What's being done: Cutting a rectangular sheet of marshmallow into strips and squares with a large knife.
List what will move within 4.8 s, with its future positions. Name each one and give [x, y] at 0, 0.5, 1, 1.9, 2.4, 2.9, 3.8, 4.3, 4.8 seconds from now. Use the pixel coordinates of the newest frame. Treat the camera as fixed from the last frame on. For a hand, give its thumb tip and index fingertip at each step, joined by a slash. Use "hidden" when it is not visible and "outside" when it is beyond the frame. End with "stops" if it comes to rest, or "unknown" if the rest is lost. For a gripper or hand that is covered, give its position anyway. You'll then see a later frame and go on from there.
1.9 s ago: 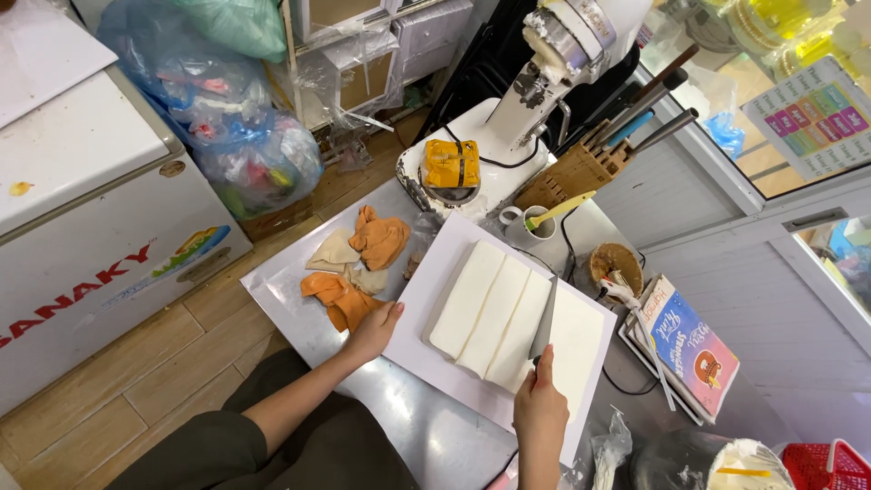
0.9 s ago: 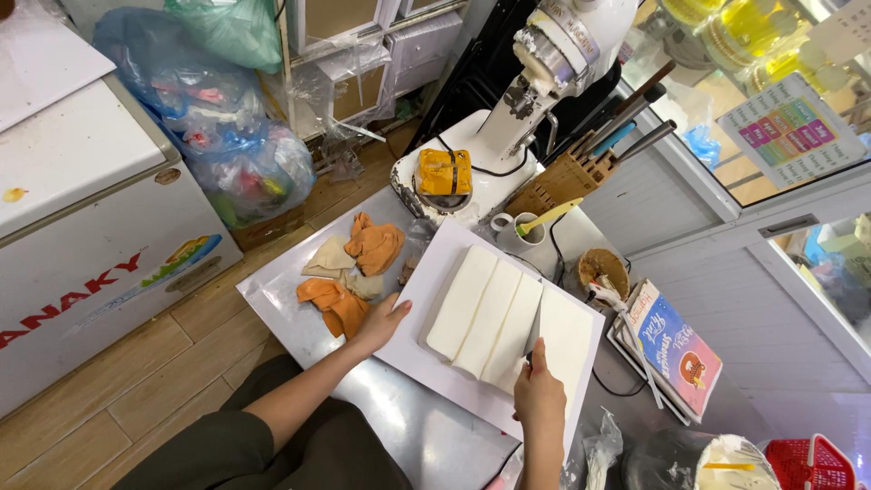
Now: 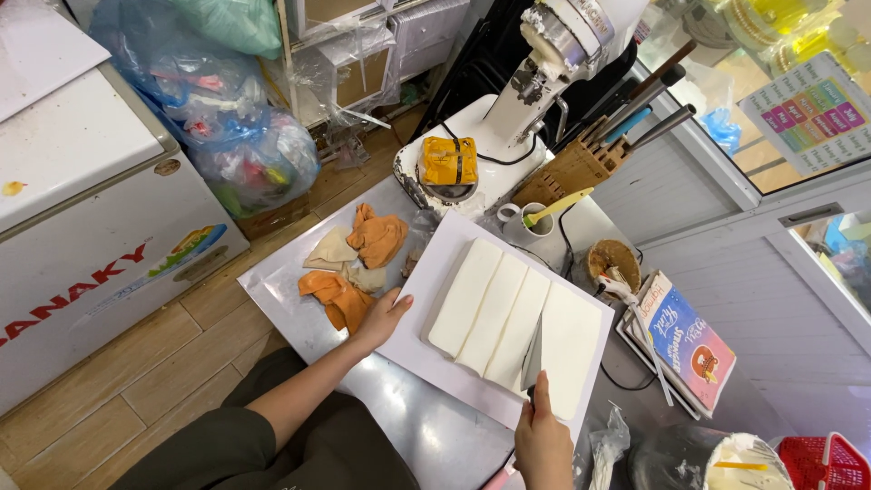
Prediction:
large black-handled knife: [532, 361] [524, 373] [516, 380] [500, 409] [438, 395] [385, 383] [349, 350] [476, 404] [609, 462]
white rectangular board with marshmallow sheet: [501, 323] [501, 323] [501, 323] [501, 323] [502, 328] [509, 337] [509, 337] [509, 337] [517, 344]
crumpled orange cloth: [338, 297] [338, 297] [338, 297] [338, 297] [338, 297] [332, 303] [343, 326] [337, 306] [358, 304]
left hand: [411, 297]/[410, 300] [410, 298]/[411, 299] [411, 299]/[411, 299] [413, 300]/[411, 302] [394, 282]/[396, 288] [342, 344]/[331, 344] [353, 301]/[356, 297] [383, 301]/[364, 278] [439, 359]/[437, 341]
right hand: [526, 404]/[544, 371] [507, 415]/[533, 382] [492, 418]/[522, 390] [478, 452]/[508, 423] unknown

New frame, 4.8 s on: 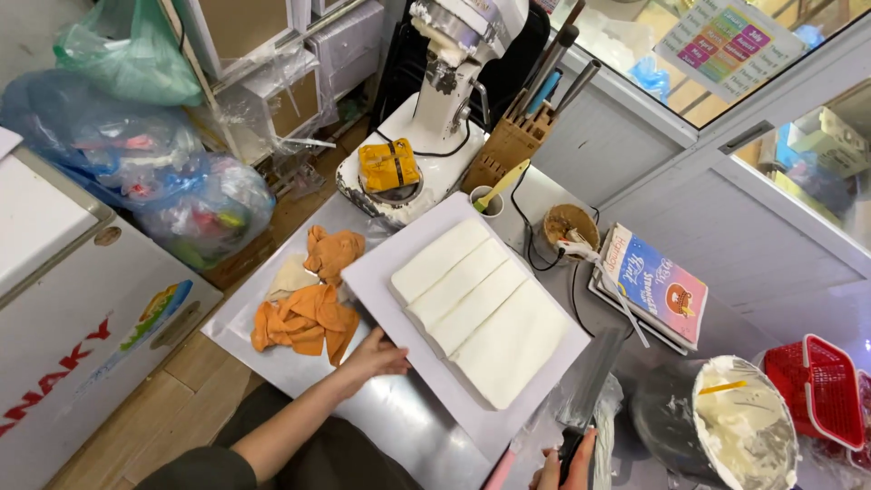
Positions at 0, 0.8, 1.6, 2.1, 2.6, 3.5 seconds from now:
large black-handled knife: [585, 402] [531, 309] [520, 301] [517, 304] [515, 305] [520, 341]
white rectangular board with marshmallow sheet: [472, 316] [456, 298] stops
left hand: [403, 351]/[399, 335] [346, 308]/[356, 311] [346, 305]/[355, 311] [348, 303]/[355, 309] [358, 296]/[362, 301] [362, 294]/[365, 294]
right hand: [555, 452]/[592, 431] [522, 365]/[544, 333] [515, 352]/[534, 320] [513, 345]/[528, 317] [512, 340]/[525, 312] [522, 390]/[535, 356]

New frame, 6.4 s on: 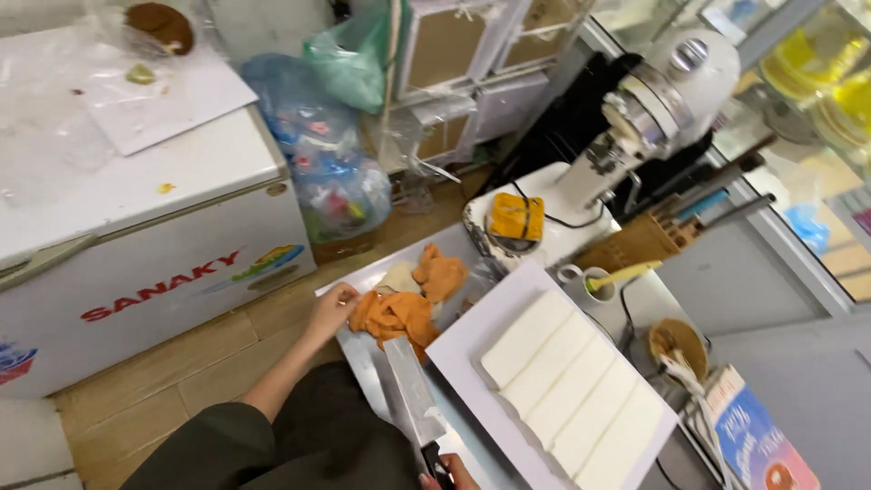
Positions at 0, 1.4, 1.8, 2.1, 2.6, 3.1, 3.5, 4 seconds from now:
large black-handled knife: [415, 408] hidden hidden hidden [378, 361] [401, 264] [367, 265] [335, 258]
lighter orange cloth: [440, 274] [440, 274] [440, 274] [433, 275] [385, 301] [358, 317] [354, 362] [353, 343]
left hand: [361, 301]/[357, 299] [399, 304]/[400, 297] [486, 231]/[483, 221] [437, 279]/[444, 267] [371, 283]/[394, 264] [349, 282]/[388, 280] [349, 391]/[386, 326] [359, 308]/[370, 292]

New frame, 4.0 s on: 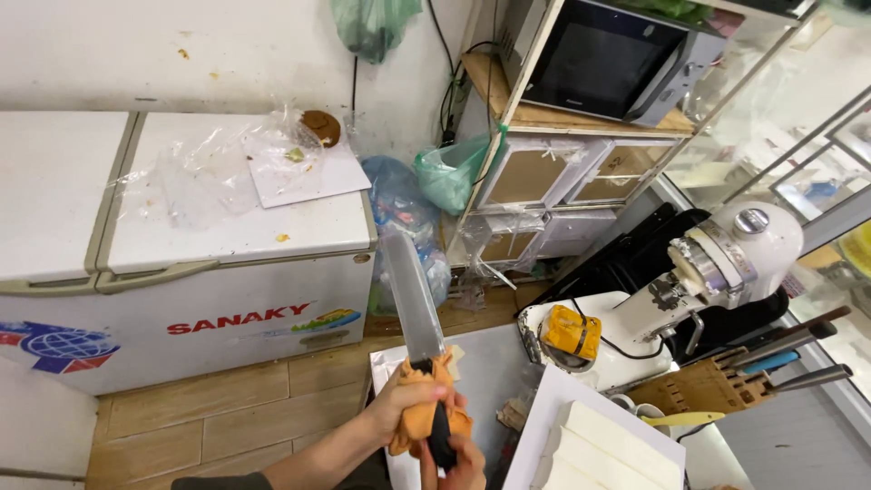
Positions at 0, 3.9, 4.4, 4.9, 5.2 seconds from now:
large black-handled knife: [419, 333] hidden hidden outside outside
white rectangular board with marshmallow sheet: [606, 446] outside outside stops
lighter orange cloth: [426, 412] [489, 391] stops
left hand: [440, 382]/[449, 371] outside/[503, 488] outside [487, 432]/[488, 424] [489, 424]/[487, 415]

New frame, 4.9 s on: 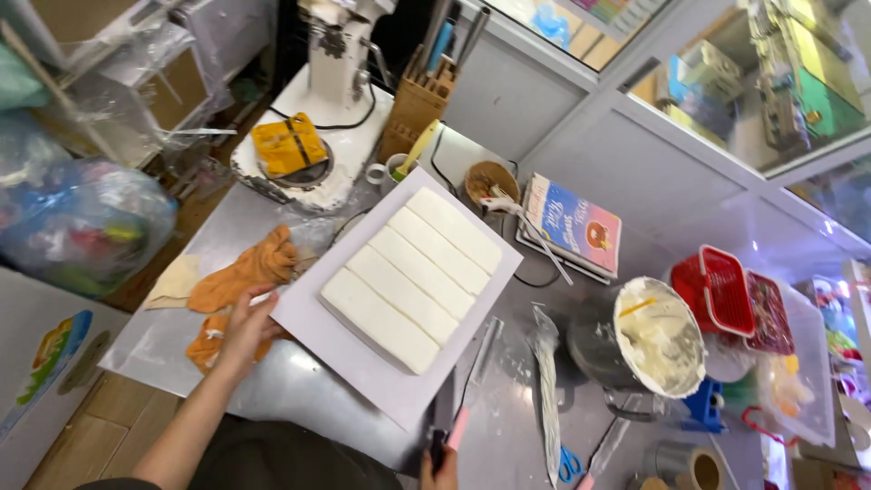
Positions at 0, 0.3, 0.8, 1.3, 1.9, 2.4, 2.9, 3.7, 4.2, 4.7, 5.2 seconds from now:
large black-handled knife: [442, 415] [425, 413] [442, 402] [364, 436] [365, 421] stops
white rectangular board with marshmallow sheet: [406, 286] [401, 282] [405, 287] [408, 285] [404, 277] [406, 283] [401, 284] [387, 292] [390, 290] stops
translucent plastic scraper: hidden hidden hidden hidden hidden hidden [465, 340] [514, 288] [489, 308] [448, 348] [441, 398]
left hand: [277, 298]/[276, 288] [264, 295]/[264, 284] [270, 291]/[256, 273] [310, 329]/[287, 291] [292, 321]/[287, 307] [292, 324]/[289, 311] [325, 370]/[318, 344] [251, 293]/[262, 293] [258, 300]/[267, 306] [259, 307]/[268, 311] [263, 305]/[270, 315]
right hand: [430, 449]/[440, 443] [409, 441]/[421, 433] [427, 442]/[441, 435] [411, 479]/[412, 455] [452, 392]/[457, 389] [445, 351]/[473, 342] [446, 350]/[453, 349] [505, 316]/[512, 308] [478, 328]/[482, 316] [438, 376]/[443, 360] [439, 433]/[443, 418]

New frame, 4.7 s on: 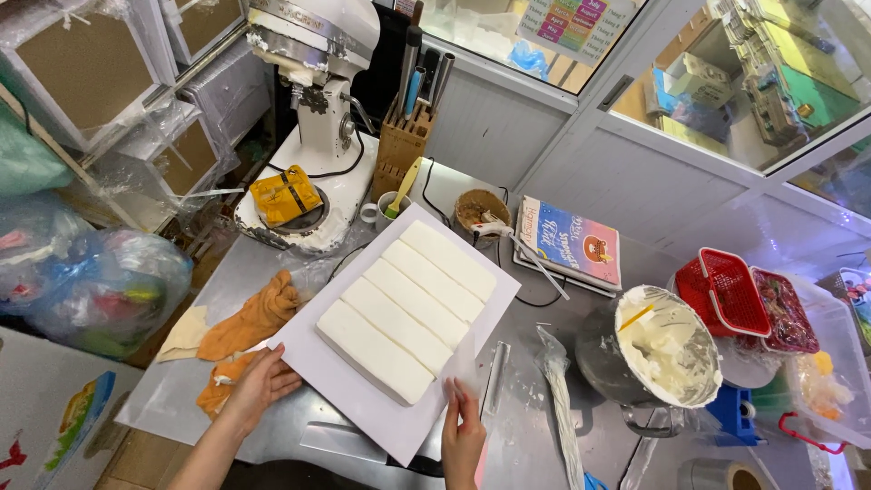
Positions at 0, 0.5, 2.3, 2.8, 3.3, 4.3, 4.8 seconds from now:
white rectangular board with marshmallow sheet: [400, 320] [404, 315] [401, 308] [420, 295] [412, 301] [402, 308] [399, 309]
translucent plastic scraper: [463, 370] [463, 423] [469, 432] [488, 414] [504, 397] [479, 332] [439, 388]
left hand: [279, 346]/[288, 350] [282, 344]/[291, 354] [249, 367]/[314, 374] [294, 360]/[344, 366] [247, 338]/[301, 329] [283, 357]/[318, 361] [284, 365]/[328, 373]
right hand: [455, 399]/[459, 383] [464, 459]/[467, 443] [467, 464]/[468, 449] unknown

